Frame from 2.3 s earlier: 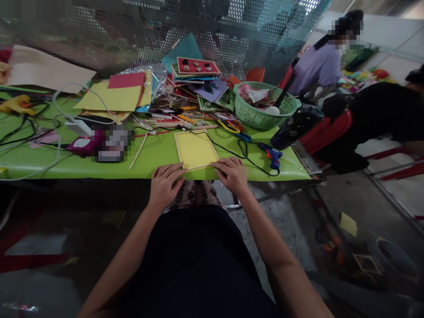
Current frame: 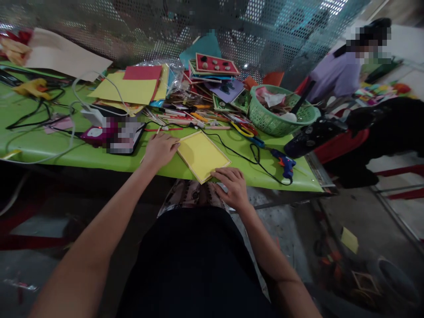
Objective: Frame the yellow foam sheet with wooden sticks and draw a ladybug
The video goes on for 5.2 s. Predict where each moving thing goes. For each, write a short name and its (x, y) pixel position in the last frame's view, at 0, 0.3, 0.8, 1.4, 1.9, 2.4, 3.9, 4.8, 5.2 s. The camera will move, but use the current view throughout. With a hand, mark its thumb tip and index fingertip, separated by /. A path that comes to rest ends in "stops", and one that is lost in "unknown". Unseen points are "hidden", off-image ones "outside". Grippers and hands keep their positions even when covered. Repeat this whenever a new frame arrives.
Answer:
left hand: (178, 143)/(180, 142) (174, 152)/(174, 148) (173, 146)/(174, 142) stops
right hand: (214, 183)/(209, 173) (215, 181)/(212, 169) (224, 160)/(224, 152) (219, 163)/(222, 151) (218, 164)/(222, 151) (219, 160)/(223, 148) (216, 165)/(221, 150) (215, 170)/(221, 150) (215, 169)/(221, 151)

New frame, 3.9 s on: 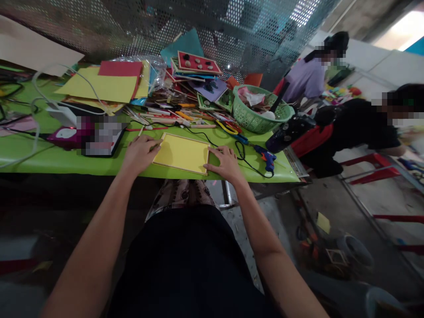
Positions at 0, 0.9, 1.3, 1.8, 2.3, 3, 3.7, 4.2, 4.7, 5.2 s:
left hand: (158, 147)/(161, 142) (158, 147)/(161, 142) (156, 147)/(161, 142) (156, 146)/(160, 142) (157, 147)/(160, 141) (157, 147)/(160, 141) (182, 140)/(182, 131) (228, 150)/(216, 138) (229, 159)/(215, 145) (231, 162)/(218, 152)
right hand: (204, 164)/(208, 149) (203, 168)/(208, 149) (203, 168)/(208, 149) (202, 167)/(207, 149) (200, 163)/(207, 144) (202, 166)/(207, 146) (229, 131)/(225, 120) (222, 122)/(225, 98) (219, 127)/(220, 104) (221, 130)/(217, 113)

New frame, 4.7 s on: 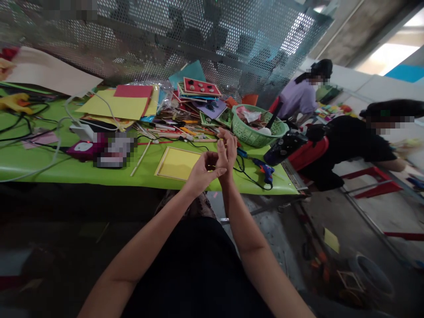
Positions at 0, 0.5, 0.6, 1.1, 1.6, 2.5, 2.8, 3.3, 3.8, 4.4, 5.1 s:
left hand: (230, 171)/(217, 158) (231, 174)/(219, 164) (230, 174)/(218, 164) (231, 176)/(220, 167) (226, 173)/(217, 171) (161, 160)/(166, 158) (161, 161)/(166, 156) (161, 161)/(167, 158) (162, 161)/(166, 159) (162, 162)/(167, 159) (163, 161)/(166, 156)
right hand: (220, 142)/(221, 122) (222, 145)/(219, 131) (223, 146)/(219, 131) (224, 149)/(220, 133) (221, 150)/(218, 138) (206, 172)/(208, 159) (205, 172)/(208, 158) (205, 173)/(208, 159) (206, 173)/(209, 158) (208, 172)/(208, 161) (209, 171)/(208, 161)

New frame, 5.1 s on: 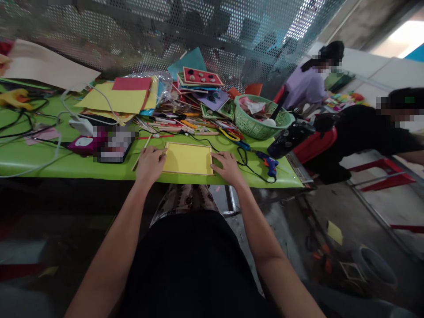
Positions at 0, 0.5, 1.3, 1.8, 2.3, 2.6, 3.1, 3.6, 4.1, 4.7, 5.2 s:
left hand: (164, 155)/(167, 150) (164, 155)/(167, 149) (163, 155)/(164, 149) (165, 156)/(168, 151) (169, 172)/(166, 152) (167, 177)/(167, 152) (169, 167)/(168, 145) (173, 163)/(174, 148) (171, 160)/(173, 145) (169, 158)/(173, 142) (169, 158)/(172, 141)
right hand: (211, 165)/(210, 155) (210, 163)/(210, 152) (215, 164)/(214, 156) (221, 156)/(219, 150) (212, 167)/(211, 152) (209, 172)/(207, 152) (212, 168)/(211, 149) (213, 168)/(212, 151) (217, 170)/(213, 152) (210, 172)/(210, 154) (211, 170)/(210, 153)

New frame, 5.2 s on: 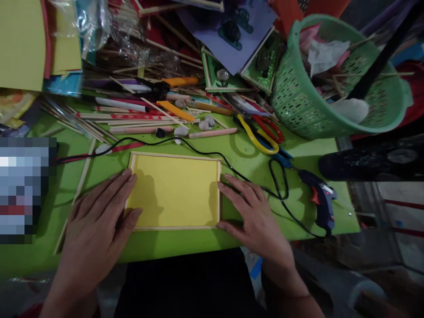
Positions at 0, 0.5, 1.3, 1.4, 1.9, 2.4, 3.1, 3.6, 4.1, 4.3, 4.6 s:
yellow foam sheet framed with wooden sticks: (174, 191) (176, 200) (180, 197) (181, 196) (179, 197) (176, 201) (180, 198) (176, 197) stops
left hand: (136, 206)/(137, 174) (121, 211)/(115, 183) (139, 208)/(141, 179) (143, 203)/(143, 173) (138, 199)/(139, 170) (117, 205)/(110, 174) (140, 213)/(142, 184) (138, 214)/(139, 183) stops
right hand: (218, 220)/(218, 185) (224, 216)/(220, 188) (222, 219)/(219, 191) (222, 219)/(219, 191) (222, 219)/(218, 191) (225, 216)/(220, 191) (222, 217)/(218, 191) (220, 216)/(218, 187) (219, 214)/(218, 185) (222, 211)/(220, 180) (220, 204)/(219, 173)

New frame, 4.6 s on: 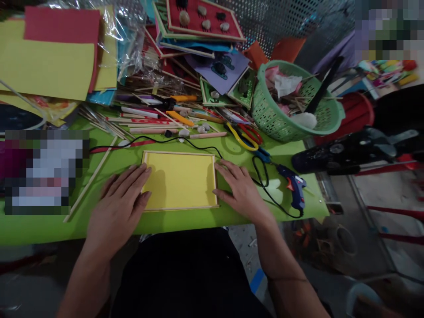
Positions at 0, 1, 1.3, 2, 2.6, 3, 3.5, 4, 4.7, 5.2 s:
yellow foam sheet framed with wooden sticks: (180, 180) (179, 182) (177, 182) (173, 182) (178, 183) (184, 185) (190, 185) stops
left hand: (147, 192)/(152, 168) (149, 195)/(153, 172) (150, 195)/(153, 174) (148, 195)/(151, 175) (148, 195)/(152, 174) (153, 197)/(155, 175) (142, 200)/(146, 179) (263, 246)/(250, 220) (256, 257)/(234, 238) (252, 261)/(235, 232)
right hand: (215, 188)/(213, 164) (201, 179)/(200, 154) (180, 182)/(178, 156) (159, 184)/(161, 157) (212, 196)/(207, 172) (230, 176)/(230, 157) (233, 183)/(227, 173) (243, 205)/(240, 188) (240, 217)/(234, 209) (231, 217)/(225, 206)

